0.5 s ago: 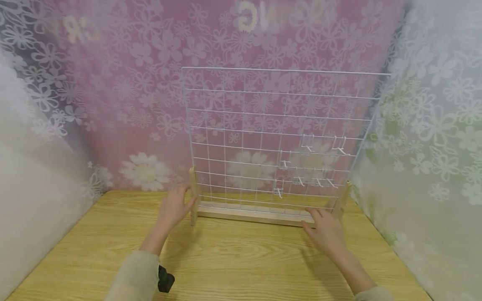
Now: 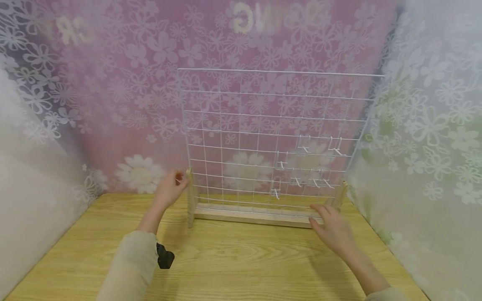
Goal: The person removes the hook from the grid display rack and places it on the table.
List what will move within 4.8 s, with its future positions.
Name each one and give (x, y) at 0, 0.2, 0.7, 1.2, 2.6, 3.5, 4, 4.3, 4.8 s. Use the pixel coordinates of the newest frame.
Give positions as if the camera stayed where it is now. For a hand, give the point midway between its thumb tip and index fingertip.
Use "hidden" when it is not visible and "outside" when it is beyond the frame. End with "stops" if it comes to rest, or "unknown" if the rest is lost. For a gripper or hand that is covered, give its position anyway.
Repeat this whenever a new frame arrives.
right hand: (314, 212) (319, 210) (331, 201) (341, 184) (351, 155) (339, 149) (336, 149) (340, 147) (339, 152)

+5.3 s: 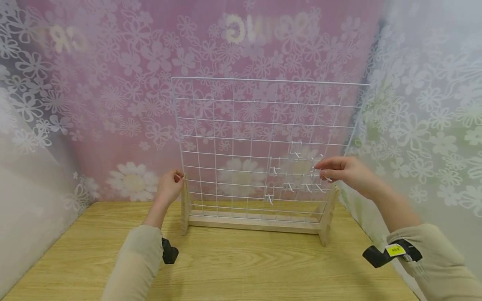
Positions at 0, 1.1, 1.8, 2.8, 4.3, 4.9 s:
white metal hook: (316, 168) (284, 193) (266, 216) (251, 236) (234, 262) (234, 263)
right hand: (322, 169) (291, 203) (274, 224) (259, 240) (244, 262) (244, 263)

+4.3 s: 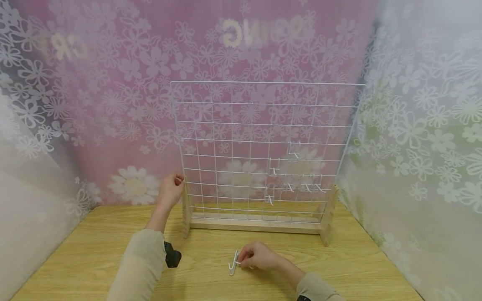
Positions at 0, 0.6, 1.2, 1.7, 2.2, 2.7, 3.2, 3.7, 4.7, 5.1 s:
right hand: (245, 263) (245, 263) (255, 254) (268, 241) (274, 229) (278, 216) (280, 204) (277, 199) (273, 197) (273, 198)

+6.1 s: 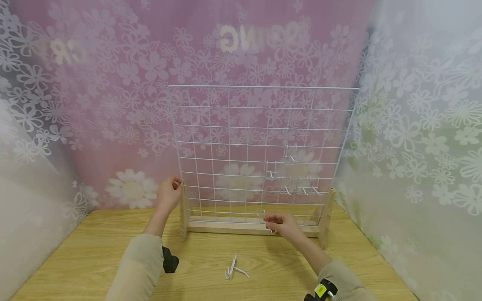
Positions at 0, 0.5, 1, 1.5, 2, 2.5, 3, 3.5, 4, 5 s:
white metal hook: (267, 221) (268, 231) (267, 241) (262, 251) (259, 259) (259, 261) stops
right hand: (270, 221) (272, 233) (274, 245) (271, 256) (268, 261) (269, 263) (268, 264) (267, 264) (267, 262) (277, 243)

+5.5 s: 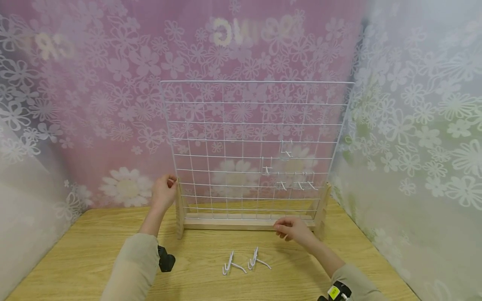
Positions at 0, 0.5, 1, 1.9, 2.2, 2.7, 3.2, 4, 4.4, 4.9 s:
right hand: (280, 225) (285, 215) (287, 206) (299, 198) (306, 196) (317, 192) (321, 185) (316, 182) stops

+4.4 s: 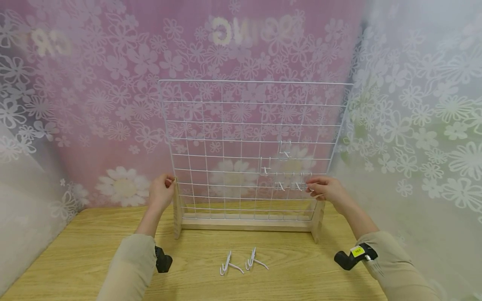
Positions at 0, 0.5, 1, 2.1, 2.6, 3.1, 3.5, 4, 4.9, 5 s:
white metal hook: (309, 185) (309, 184) (315, 184) (306, 212) (297, 222) (289, 232) (282, 246) (280, 258) (276, 260) (276, 260)
right hand: (312, 184) (312, 183) (318, 184) (314, 215) (304, 226) (297, 236) (293, 249) (290, 259) (286, 261) (286, 261)

